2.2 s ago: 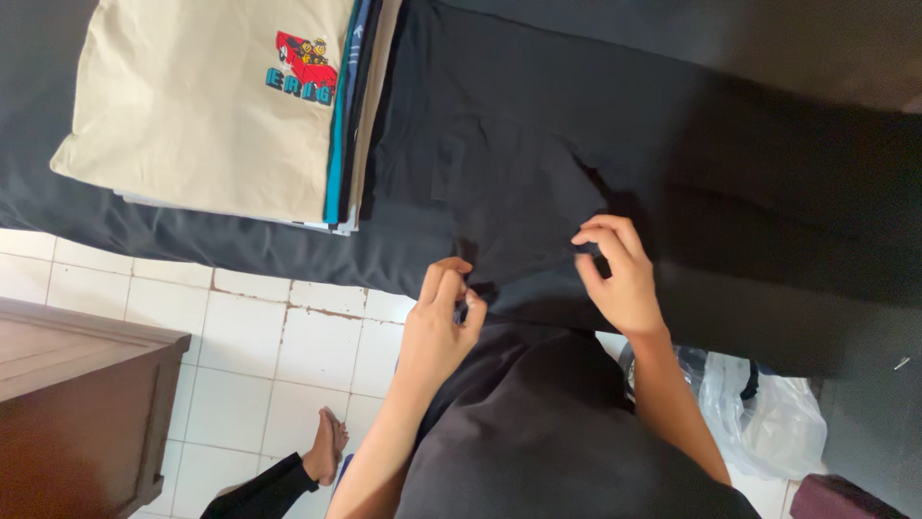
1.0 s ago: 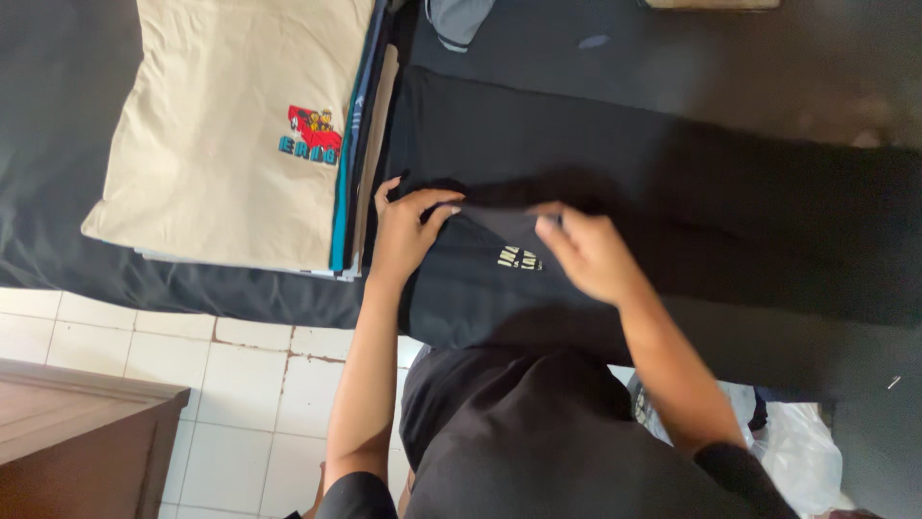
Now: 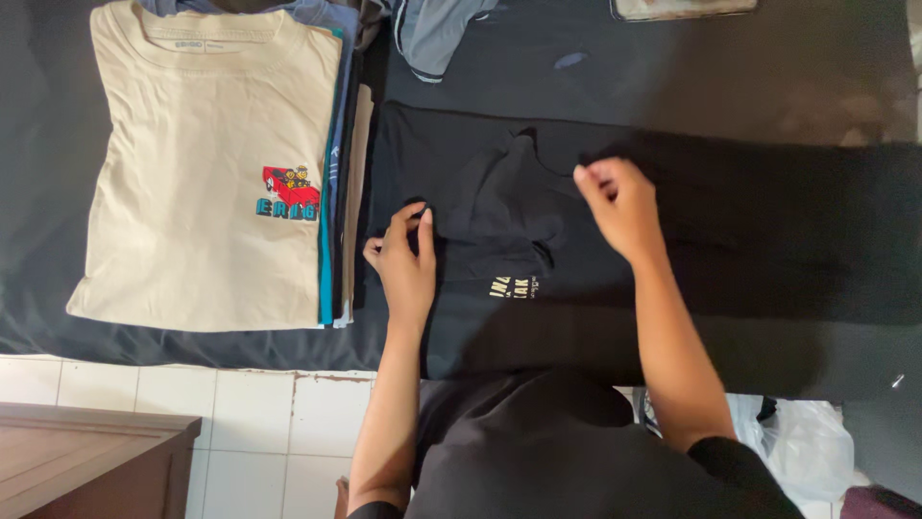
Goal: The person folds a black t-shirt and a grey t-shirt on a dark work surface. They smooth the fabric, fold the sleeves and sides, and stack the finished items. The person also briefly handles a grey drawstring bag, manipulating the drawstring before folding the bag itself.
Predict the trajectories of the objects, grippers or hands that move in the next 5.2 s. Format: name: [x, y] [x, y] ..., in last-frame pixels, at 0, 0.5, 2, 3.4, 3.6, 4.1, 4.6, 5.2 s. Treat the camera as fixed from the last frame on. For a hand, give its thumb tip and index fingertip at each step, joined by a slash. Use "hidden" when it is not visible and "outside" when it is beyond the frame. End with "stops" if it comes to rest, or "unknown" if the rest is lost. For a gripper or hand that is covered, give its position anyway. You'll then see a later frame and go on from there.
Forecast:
black t-shirt with chest print: [641, 223] [645, 242] [639, 236] [647, 237] [642, 236] [641, 233] [642, 239] [629, 228]
left hand: [430, 218]/[422, 207] [447, 172]/[440, 179] [406, 237]/[391, 222] [432, 160]/[411, 126] [432, 167]/[423, 122] [444, 177]/[431, 143] [512, 193]/[496, 153] [678, 183]/[665, 131]
right hand: [574, 176]/[584, 174] [597, 174]/[603, 167] [574, 239]/[583, 244] [458, 223]/[460, 166] [473, 220]/[482, 159] [523, 185]/[535, 143] [572, 184]/[590, 138] [697, 183]/[719, 147]

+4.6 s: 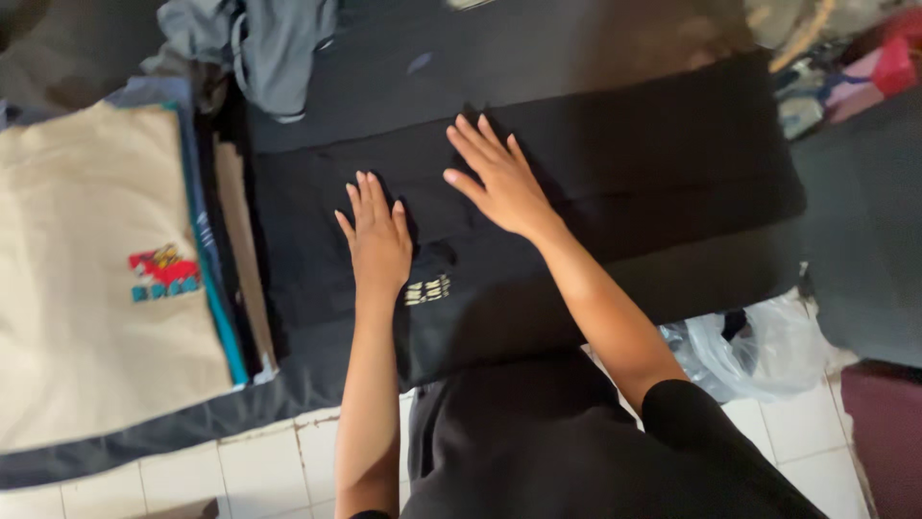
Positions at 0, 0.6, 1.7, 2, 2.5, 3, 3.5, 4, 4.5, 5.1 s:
black t-shirt with chest print: [533, 209] [526, 200] [503, 211] [496, 212] [508, 197] [499, 191] [453, 193] [382, 225] [367, 219] [390, 191]
left hand: [400, 204]/[372, 171] [556, 145]/[527, 100] [629, 151]/[604, 110] [633, 150]/[607, 109] [663, 178]/[625, 106] [633, 181]/[619, 137] [393, 249]/[397, 221] [294, 286]/[272, 280] [272, 301]/[245, 297] [409, 243]/[380, 215]
right hand: [447, 179]/[451, 131] [574, 138]/[584, 98] [693, 84]/[713, 71] [708, 66]/[724, 65] [716, 132]/[719, 121] [719, 118]/[722, 68] [527, 124]/[542, 50] [335, 227]/[321, 190] [340, 251]/[323, 208] [481, 159]/[498, 142]

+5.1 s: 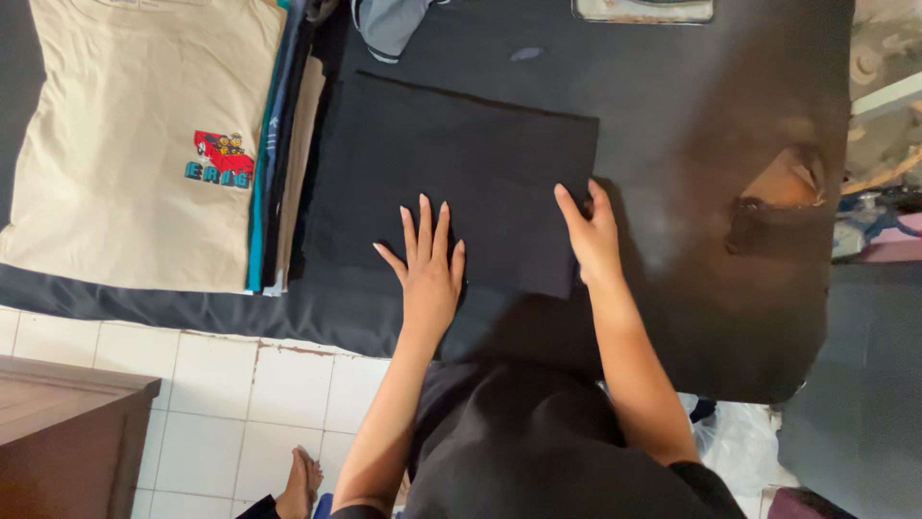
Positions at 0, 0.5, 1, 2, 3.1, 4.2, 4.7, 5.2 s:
black t-shirt with chest print: [461, 187] [553, 206] [552, 216] [556, 201] [566, 199] [579, 195] [563, 189] [563, 195]
left hand: [461, 245]/[444, 208] [451, 191]/[437, 166] [468, 121]/[447, 116] [443, 152]/[417, 157] [667, 296]/[702, 264] [633, 217]/[641, 178] [570, 221]/[556, 178] [526, 217]/[508, 175]
right hand: [560, 189]/[579, 177] [645, 189]/[670, 157] [505, 140]/[520, 124] [636, 118]/[653, 128] [699, 121]/[687, 126] [665, 203]/[689, 161] [591, 244]/[604, 198] [574, 212]/[595, 162]

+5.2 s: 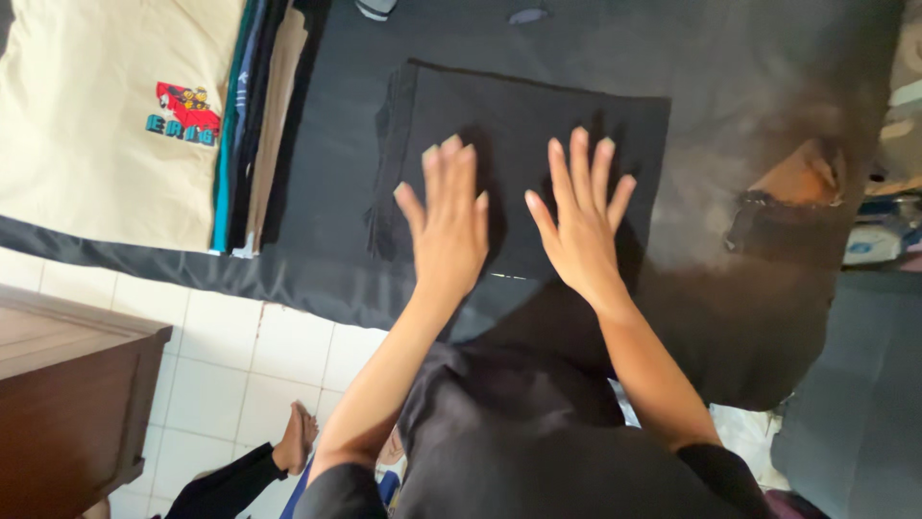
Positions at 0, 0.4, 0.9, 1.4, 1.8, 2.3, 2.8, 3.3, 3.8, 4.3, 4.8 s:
black t-shirt with chest print: [519, 180] [522, 177] [515, 180] [517, 169] [522, 172] [501, 179] [503, 188] [674, 54] [593, 165] [585, 155] [569, 156]
left hand: [480, 202]/[461, 156] [456, 125]/[439, 78] [471, 106]/[461, 61] [523, 145]/[513, 98] [417, 180]/[391, 140] [621, 150]/[623, 99] [639, 129]/[630, 103] outside [487, 235]/[478, 238] [484, 263]/[464, 242] [473, 204]/[457, 209]
right hand: [530, 200]/[556, 147] [589, 153]/[620, 106] [560, 123]/[571, 80] [534, 149]/[547, 104] [596, 196]/[627, 160] [615, 252]/[661, 219] [616, 273]/[614, 271] [841, 77]/[859, 56] [647, 325]/[649, 308] [627, 275]/[650, 263] [637, 224]/[645, 212]

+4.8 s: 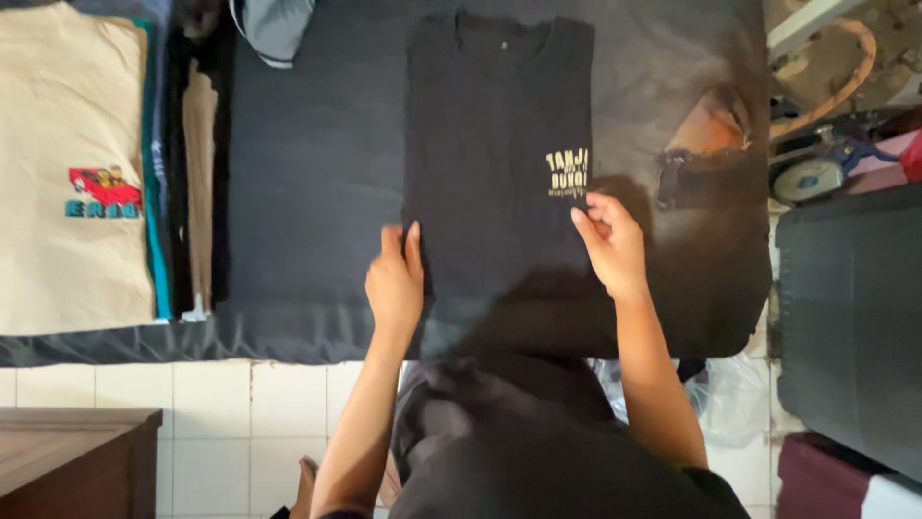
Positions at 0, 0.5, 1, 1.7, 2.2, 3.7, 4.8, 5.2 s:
left hand: [414, 231]/[402, 238] [426, 123]/[413, 136] [427, 58]/[417, 75] [432, 198]/[410, 184] [419, 267]/[400, 251] [470, 112]/[444, 71] [427, 199]/[402, 162] [428, 206]/[402, 195]
right hand: [577, 216]/[584, 202] [574, 131]/[587, 127] [583, 81]/[588, 95] [587, 198]/[593, 195] [597, 256]/[605, 239] [534, 122]/[565, 80] [583, 177]/[612, 143] [573, 206]/[591, 192]

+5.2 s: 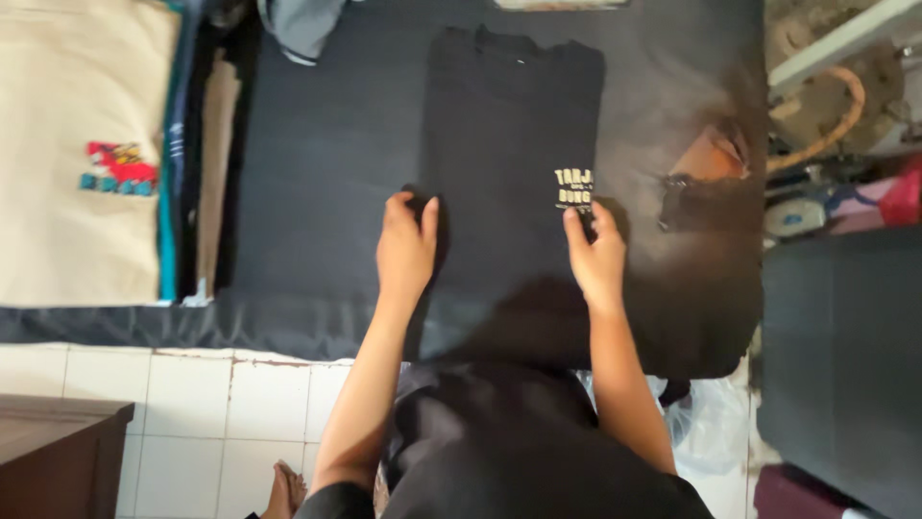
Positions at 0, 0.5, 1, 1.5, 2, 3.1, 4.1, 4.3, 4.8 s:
black t-shirt with chest print: [509, 176] [471, 239] [315, 286] outside outside outside stops
left hand: [433, 205]/[408, 194] [403, 212]/[397, 190] [239, 216]/[251, 178] outside outside [38, 115]/[3, 53] outside outside [56, 224]/outside
right hand: [571, 215]/[588, 203] [557, 241]/[555, 226] [444, 230]/[431, 212] [55, 123]/[54, 82] [135, 183]/[168, 154] [57, 114]/[65, 60] outside/[9, 83] [8, 209]/[54, 147] [178, 208]/[203, 161]

